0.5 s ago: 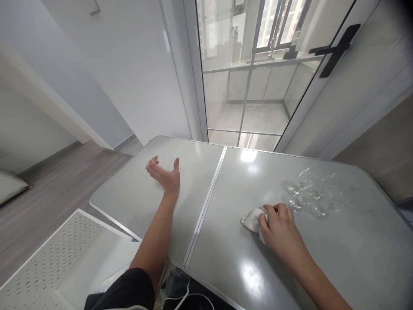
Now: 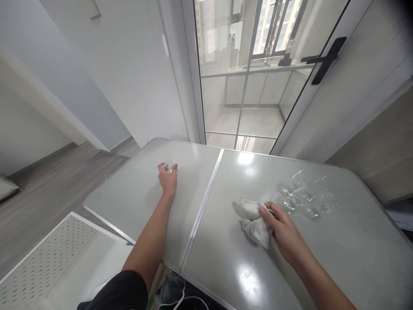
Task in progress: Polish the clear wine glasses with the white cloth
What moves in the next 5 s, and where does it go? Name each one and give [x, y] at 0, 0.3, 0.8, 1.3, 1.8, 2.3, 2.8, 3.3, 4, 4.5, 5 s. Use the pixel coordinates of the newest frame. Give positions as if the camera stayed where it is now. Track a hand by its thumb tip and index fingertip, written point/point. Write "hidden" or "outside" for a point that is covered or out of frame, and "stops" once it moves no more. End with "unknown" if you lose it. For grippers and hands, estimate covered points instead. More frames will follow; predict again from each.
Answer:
clear wine glass: [169, 163] [186, 167] [233, 203] [240, 211] [244, 214] [247, 217] [252, 212] [245, 201] [245, 204] [242, 210] [241, 197]
white cloth: [255, 223] [253, 212] [262, 202] [253, 212] [254, 214] [255, 215] [260, 212] [290, 197] [251, 213] [248, 208] [249, 203]
left hand: [176, 165]/[166, 163] [192, 168]/[184, 160] [240, 215]/[239, 196] [237, 221]/[245, 208] [243, 223]/[244, 213] [245, 220]/[243, 222] [244, 226]/[249, 206] [241, 214]/[241, 200] [239, 215]/[234, 215] [242, 223]/[235, 226] [240, 210]/[235, 211]
right hand: [258, 208]/[259, 212] [258, 209]/[257, 206] [263, 208]/[263, 202] [251, 212]/[254, 192] [261, 212]/[257, 197] [262, 207]/[256, 197] [266, 201]/[262, 198] [283, 203]/[297, 189] [262, 203]/[254, 204] [246, 217]/[240, 205] [252, 207]/[249, 193]

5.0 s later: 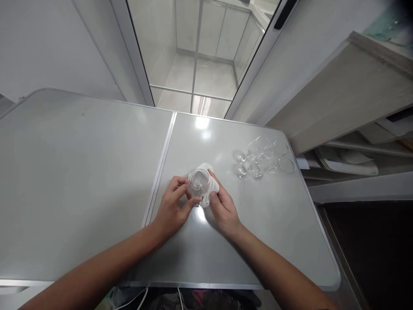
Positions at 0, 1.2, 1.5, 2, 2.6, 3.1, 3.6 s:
clear wine glass: [199, 183] [192, 188] [190, 189] [190, 199] [203, 214] [189, 192] [246, 191]
white cloth: [208, 184] [197, 194] [205, 212] [209, 193] [213, 191] [227, 194] [238, 197]
left hand: [198, 195]/[192, 197] [195, 199]/[190, 173] [191, 196]/[194, 174] [193, 217]/[184, 189] [200, 235]/[209, 231] [198, 206]/[188, 178] [194, 196]/[192, 179]
right hand: [211, 191]/[207, 171] [197, 205]/[196, 186] [206, 200]/[197, 207] [219, 179]/[206, 183] [209, 189]/[210, 194] [200, 218]/[194, 211] [250, 220]/[238, 199]

